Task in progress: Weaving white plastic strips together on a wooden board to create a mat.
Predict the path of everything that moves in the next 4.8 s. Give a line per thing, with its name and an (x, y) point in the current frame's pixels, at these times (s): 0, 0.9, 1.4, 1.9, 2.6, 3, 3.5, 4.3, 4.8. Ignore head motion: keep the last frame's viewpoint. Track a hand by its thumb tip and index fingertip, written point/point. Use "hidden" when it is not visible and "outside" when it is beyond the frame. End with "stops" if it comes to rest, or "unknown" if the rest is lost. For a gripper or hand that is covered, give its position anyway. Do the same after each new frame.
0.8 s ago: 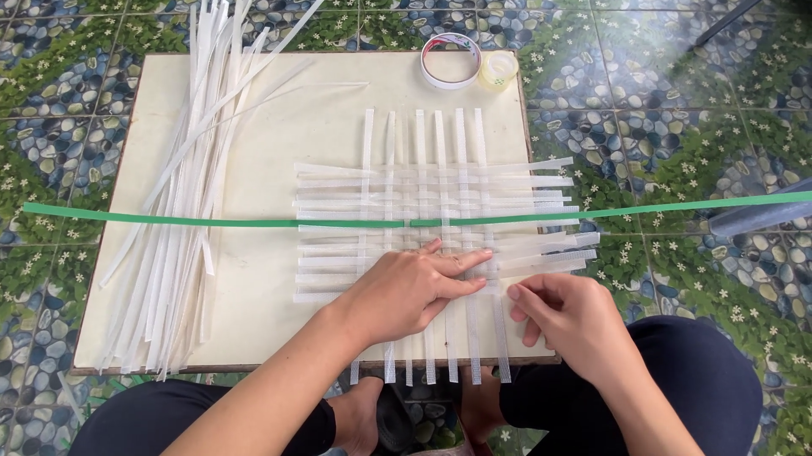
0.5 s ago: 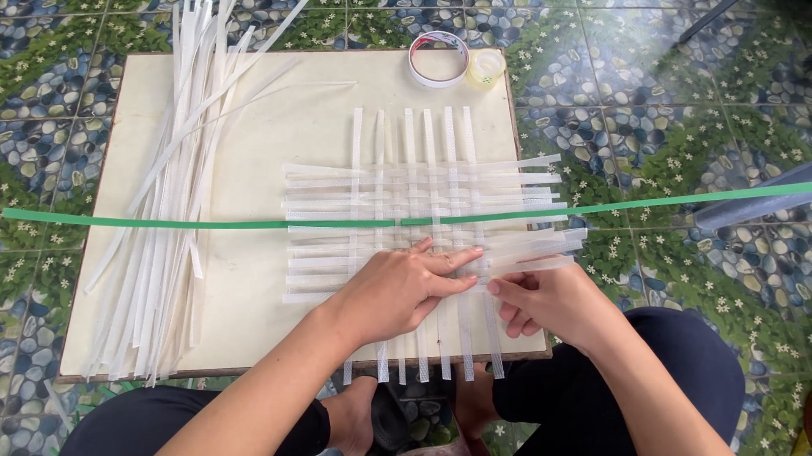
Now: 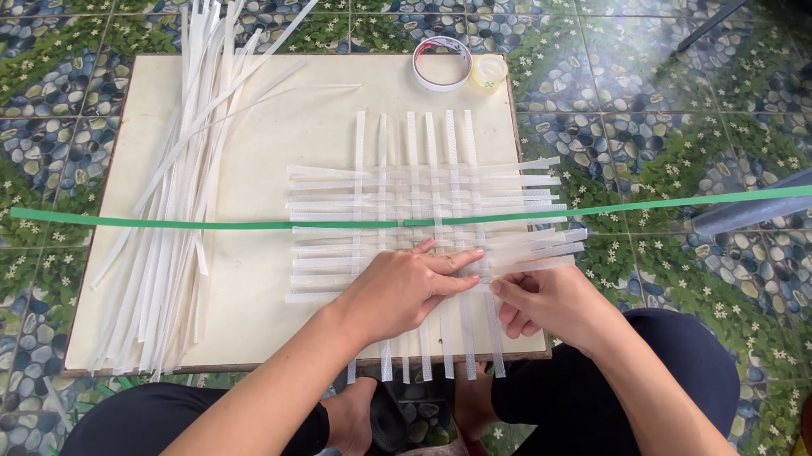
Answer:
white plastic strip: (482, 288) (480, 285) (483, 283) (483, 289) (471, 295) (456, 295) (472, 277) (472, 287) (464, 290)
left hand: (446, 291)/(474, 282) (453, 290)/(478, 282) (454, 297)/(477, 287) (454, 294)/(478, 283) (453, 289)/(479, 280) (425, 261)/(472, 258) (471, 286)/(462, 269) (464, 285)/(481, 279) (462, 287)/(478, 279)
right hand: (495, 289)/(501, 306) (491, 290)/(499, 304) (494, 291)/(507, 298) (493, 294)/(514, 299) (494, 294)/(515, 304) (497, 296)/(514, 309) (483, 292)/(514, 305) (489, 284)/(497, 285) (501, 273)/(502, 307)

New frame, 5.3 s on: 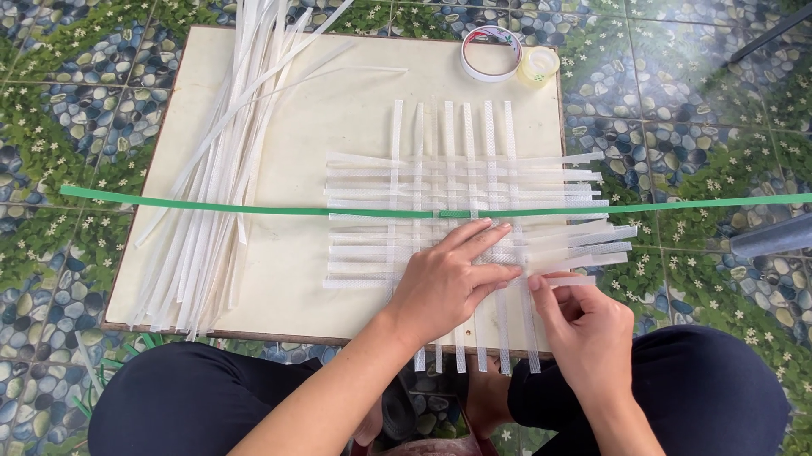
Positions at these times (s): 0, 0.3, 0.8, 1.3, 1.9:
left hand: (506, 279)/(520, 277) (509, 283)/(519, 275) (505, 282)/(521, 276) (491, 264)/(516, 251) (497, 285)/(505, 239)
right hand: (536, 284)/(539, 309) (534, 292)/(539, 301) (532, 290)/(552, 312) (551, 314)/(553, 297) (701, 313)/(670, 332)

